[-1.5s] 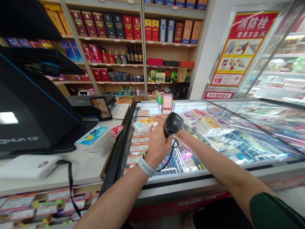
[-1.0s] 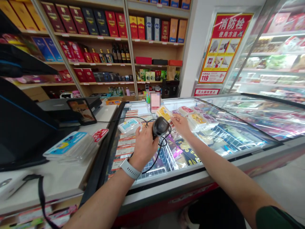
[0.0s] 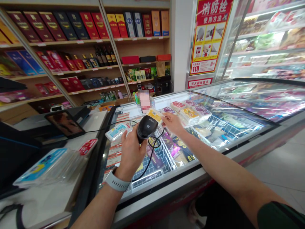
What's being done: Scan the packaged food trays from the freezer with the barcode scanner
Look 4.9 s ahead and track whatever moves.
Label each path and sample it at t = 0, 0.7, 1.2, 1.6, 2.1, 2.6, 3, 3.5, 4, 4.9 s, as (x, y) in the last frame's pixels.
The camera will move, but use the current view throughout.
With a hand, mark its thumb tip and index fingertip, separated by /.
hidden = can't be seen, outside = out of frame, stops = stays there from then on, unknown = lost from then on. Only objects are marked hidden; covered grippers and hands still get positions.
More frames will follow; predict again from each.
yellow-label food tray: (155, 116) (155, 116) (161, 109) (168, 109) stops
blue-label food tray: (117, 131) (117, 131) (117, 131) (117, 131) (117, 131) (117, 131) (117, 131) hidden hidden (159, 131)
right hand: (161, 118)/(160, 118) (161, 118)/(160, 118) (166, 112)/(166, 109) (171, 112)/(169, 109) (169, 116)/(169, 112) (165, 115)/(163, 109) (140, 127)/(133, 120) unknown

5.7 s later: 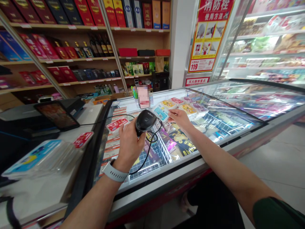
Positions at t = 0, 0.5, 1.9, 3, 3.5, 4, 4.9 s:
black barcode scanner: (145, 122) (152, 124) (151, 124) (148, 121) (148, 121) (149, 122) (149, 123)
blue-label food tray: (161, 113) (164, 110) (179, 115) (174, 120) stops
red-label food tray: (117, 124) (117, 124) (117, 124) (117, 124) (117, 124) (134, 119) (162, 109)
left hand: (144, 131)/(140, 118) (147, 135)/(145, 120) (147, 134)/(146, 121) (145, 133)/(142, 118) stops
right hand: (166, 114)/(167, 112) (169, 110)/(170, 110) (181, 126)/(179, 125) unknown

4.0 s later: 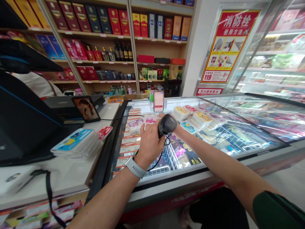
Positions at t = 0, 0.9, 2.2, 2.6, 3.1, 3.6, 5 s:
red-label food tray: (151, 120) (179, 115) (178, 115) (178, 116) (179, 116) (188, 114) (190, 125)
right hand: (159, 122)/(158, 120) (183, 117)/(182, 115) (184, 116)/(182, 114) (183, 116)/(182, 115) (183, 116)/(181, 114) (193, 118)/(191, 112) (150, 124)/(145, 119)

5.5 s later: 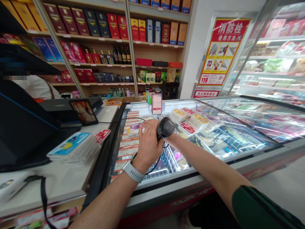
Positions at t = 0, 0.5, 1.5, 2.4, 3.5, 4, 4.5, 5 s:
purple-label food tray: hidden hidden (175, 118) (177, 117) (190, 126) stops
yellow-label food tray: hidden (134, 129) (134, 129) (134, 129) (134, 129) (147, 126) (161, 122) (177, 118)

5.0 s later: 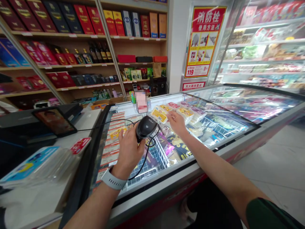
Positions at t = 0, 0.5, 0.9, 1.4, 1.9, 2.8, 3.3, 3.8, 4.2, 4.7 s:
yellow-label food tray: (159, 115) (160, 114) (160, 114) (160, 114) (173, 112) (176, 117) stops
yellow-label food tray: (116, 134) (116, 134) (116, 134) (116, 134) (116, 134) (116, 134) (130, 126) (143, 118) (157, 112) (158, 111)
right hand: (166, 115)/(165, 114) (167, 113)/(166, 113) (167, 113)/(166, 113) (167, 114)/(165, 113) (178, 116)/(177, 112) unknown

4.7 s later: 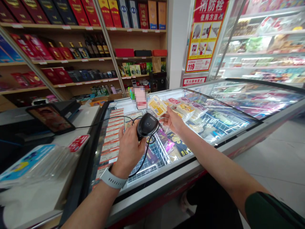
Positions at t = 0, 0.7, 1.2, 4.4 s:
yellow-label food tray: (157, 107) (157, 107) (161, 104) (175, 113)
red-label food tray: (79, 143) (79, 143) (79, 143) (129, 114)
right hand: (167, 104)/(160, 110) (167, 104)/(160, 110) (170, 104)/(166, 104) (133, 109)/(132, 111)

